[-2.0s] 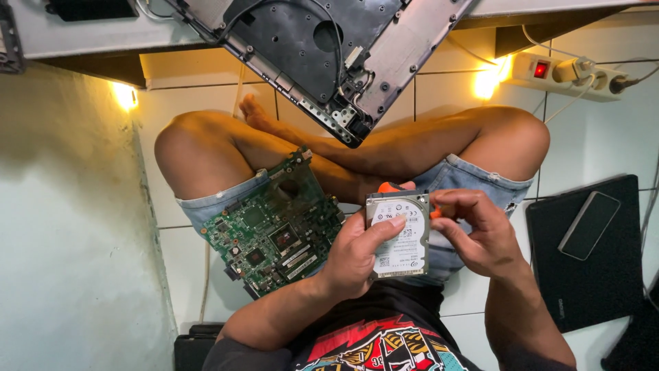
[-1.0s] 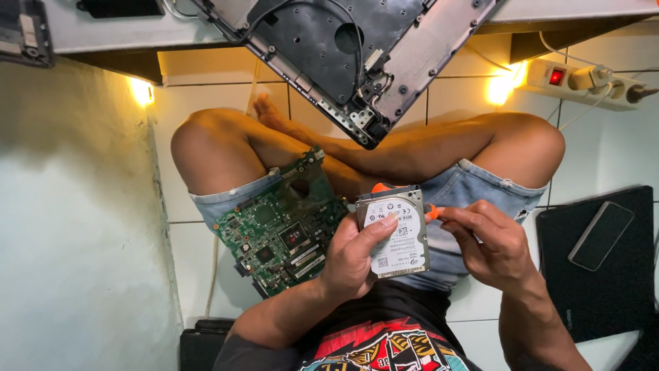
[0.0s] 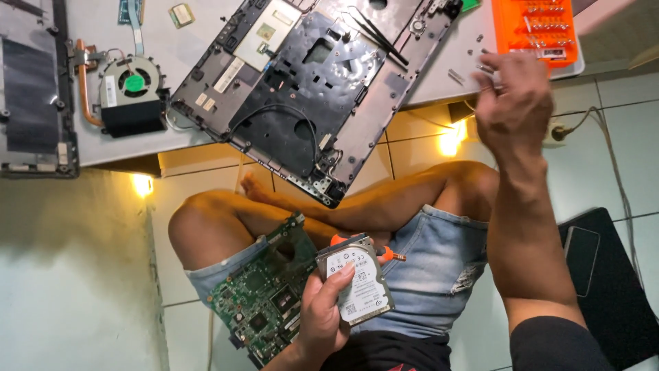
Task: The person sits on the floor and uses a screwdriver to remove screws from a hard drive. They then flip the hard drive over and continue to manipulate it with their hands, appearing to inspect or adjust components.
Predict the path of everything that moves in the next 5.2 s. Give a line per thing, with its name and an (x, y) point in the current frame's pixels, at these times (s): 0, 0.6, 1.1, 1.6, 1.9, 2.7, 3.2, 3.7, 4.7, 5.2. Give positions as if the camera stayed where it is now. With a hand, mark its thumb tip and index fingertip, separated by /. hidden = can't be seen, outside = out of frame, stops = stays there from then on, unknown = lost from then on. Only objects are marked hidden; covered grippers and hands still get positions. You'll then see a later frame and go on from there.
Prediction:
2.5-inch hard drive with white label: (355, 282) (361, 282) (366, 282) (365, 273) (368, 275) (365, 274) (364, 272) (364, 269) (362, 262) (361, 261)
orange-handled screwdriver: (358, 246) (366, 247) (369, 247) (364, 240) (361, 239) (351, 238) (349, 238) (347, 237) stops
thin silver screwdriver bit: hidden hidden hidden (455, 190) (405, 237) (390, 236) (389, 234) (387, 234) (389, 243) (392, 244)
left hand: (351, 266)/(368, 246) (357, 268)/(373, 245) (362, 269)/(379, 244) (362, 261)/(376, 250) (366, 261)/(375, 237) (364, 262)/(366, 232) (363, 261)/(363, 232) (364, 263)/(361, 229) (363, 267)/(369, 239) (364, 269)/(370, 237)
right hand: (479, 74)/(483, 61) (495, 71)/(504, 65) (490, 62)/(505, 56) (459, 186)/(460, 181) (415, 239)/(415, 231) (395, 241)/(398, 235) (394, 242)/(397, 234) (396, 238)/(400, 238) (391, 250)/(398, 240) (395, 245)/(399, 248)

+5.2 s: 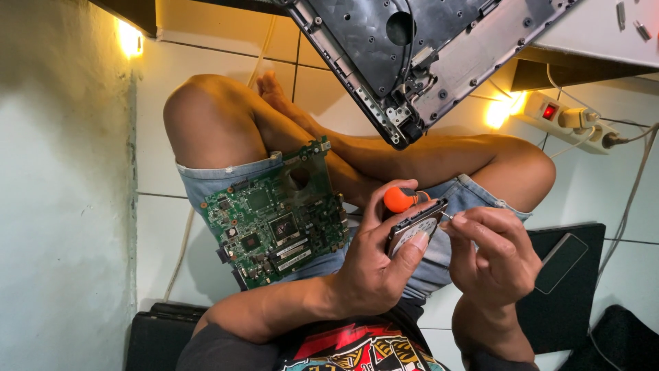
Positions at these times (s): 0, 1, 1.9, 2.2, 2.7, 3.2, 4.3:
2.5-inch hard drive with white label: (416, 228) (416, 225) (418, 239) (420, 240) (423, 240) (424, 246) (422, 246)
orange-handled screwdriver: (402, 199) (400, 197) (412, 199) stops
thin silver screwdriver bit: (449, 216) (459, 222) (591, 1) (581, 12) hidden hidden hidden
left hand: (420, 238)/(433, 203) (419, 235)/(431, 199) (430, 237)/(425, 192) (430, 238)/(440, 222) (431, 239)/(443, 221) (434, 242)/(437, 206) (431, 241)/(438, 217)
right hand: (450, 219)/(458, 225) (479, 222)/(462, 238) (605, 1)/outside (590, 15)/(599, 7) (616, 9)/(630, 7) (568, 1)/outside outside

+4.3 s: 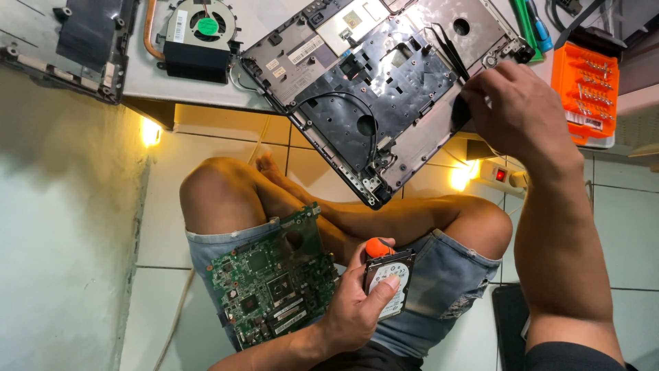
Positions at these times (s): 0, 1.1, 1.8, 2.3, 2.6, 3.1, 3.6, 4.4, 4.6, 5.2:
2.5-inch hard drive with white label: (388, 285) (397, 279) (400, 284) (396, 273) (397, 273) (401, 278) (404, 284) (403, 282) (403, 282) (408, 292)
orange-handled screwdriver: (379, 247) (386, 238) (389, 241) (387, 243) (389, 242) (394, 246) (397, 250) (394, 247) (393, 247) (397, 253)
left hand: (394, 279)/(400, 259) (401, 268)/(404, 244) (402, 278)/(411, 258) (396, 285)/(403, 274) (397, 285)/(409, 271) (401, 289)/(415, 266) (405, 290)/(416, 282) (400, 294)/(411, 270) (399, 295)/(411, 268) (404, 293)/(420, 277)
right hand: (467, 89)/(470, 88) (481, 191)/(480, 206) (411, 261)/(413, 253) (406, 264)/(407, 257) (403, 261)/(405, 257) (409, 271)/(412, 261) stops

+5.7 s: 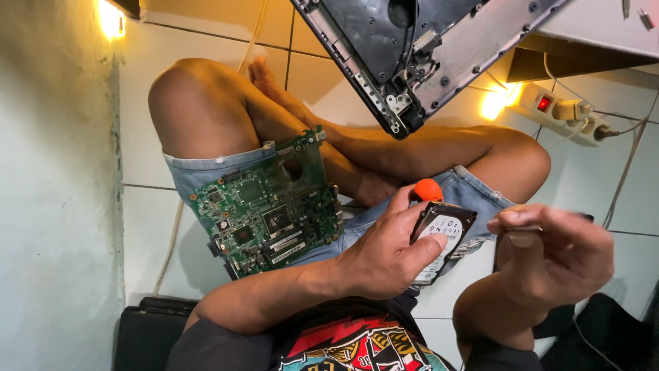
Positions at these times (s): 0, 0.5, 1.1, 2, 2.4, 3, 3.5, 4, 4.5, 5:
2.5-inch hard drive with white label: (439, 240) (436, 238) (435, 237) (437, 222) (438, 219) stops
thin silver screwdriver bit: hidden (459, 231) (443, 222) stops
left hand: (439, 236)/(446, 231) (433, 219)/(446, 217) (424, 205)/(428, 241) (436, 237)/(450, 195) stops
right hand: (522, 224)/(552, 217) (459, 236)/(476, 237) (440, 229)/(456, 231) (447, 227)/(457, 230) (446, 232)/(462, 227) (444, 228)/(458, 230) (450, 230)/(457, 229) (462, 231)/(462, 240) (451, 232)/(460, 230) (448, 235)/(464, 234)

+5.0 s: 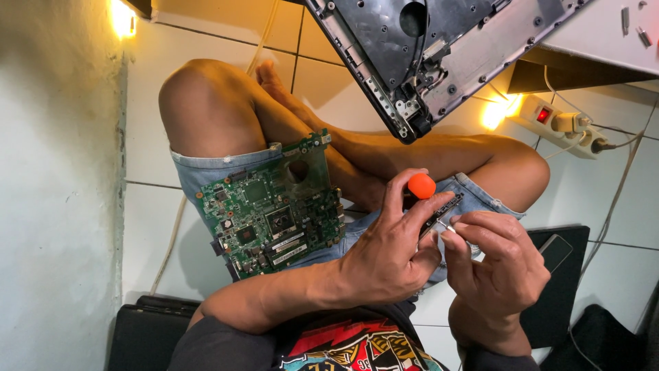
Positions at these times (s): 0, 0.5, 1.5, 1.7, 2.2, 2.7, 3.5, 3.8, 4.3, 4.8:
2.5-inch hard drive with white label: (440, 217) (440, 219) (440, 217) (438, 217) (438, 217) (438, 218) (375, 229) (373, 229) (373, 237) (383, 237)
orange-handled screwdriver: (420, 187) (422, 187) (421, 187) (421, 187) (421, 188) (421, 186) (360, 186) (358, 185) (368, 190) (382, 189)
left hand: (432, 240)/(449, 195) (435, 240)/(451, 196) (432, 240)/(448, 195) (431, 239)/(449, 194) (433, 239)/(448, 194) (433, 240)/(449, 194) (377, 241)/(388, 195) (374, 236)/(387, 195) (376, 245)/(386, 217) (393, 233)/(394, 223)
right hand: (447, 235)/(463, 235) (448, 237)/(463, 235) (450, 237)/(462, 235) (450, 238)/(462, 237) (453, 238)/(461, 239) (451, 237)/(463, 235) (510, 205)/(520, 224) (410, 203)/(405, 201) (397, 198)/(400, 204) (414, 206)/(415, 199)

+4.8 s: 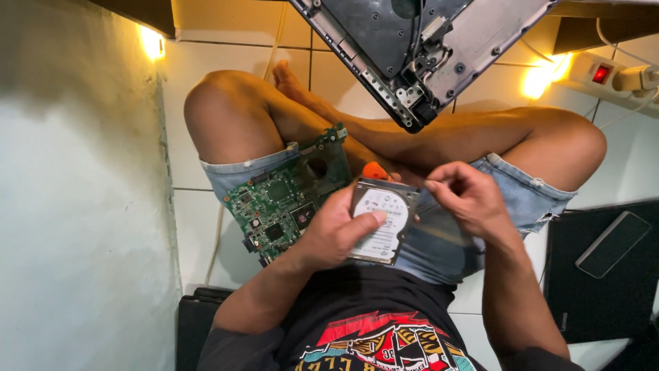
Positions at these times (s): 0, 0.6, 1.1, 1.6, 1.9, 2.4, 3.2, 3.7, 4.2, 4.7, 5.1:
2.5-inch hard drive with white label: (380, 222) (425, 230) (427, 230) (428, 229) (428, 230) (426, 247) (430, 226) stops
orange-handled screwdriver: (376, 172) (419, 193) (422, 195) (423, 194) (423, 195) (426, 202) (418, 187) stops
left hand: (390, 217)/(392, 206) (423, 241)/(424, 233) (422, 243)/(421, 237) (422, 244)/(429, 229) (422, 244)/(430, 229) (424, 248)/(423, 243) (426, 216)/(426, 224) stops
right hand: (428, 187)/(429, 179) (434, 221)/(441, 220) (439, 218)/(441, 218) (442, 220)/(442, 220) (441, 221)/(440, 220) (449, 230)/(454, 209) (457, 218)/(469, 216) (450, 207)/(461, 209) (450, 211)/(463, 214) (447, 212)/(457, 214) (444, 211)/(456, 215)

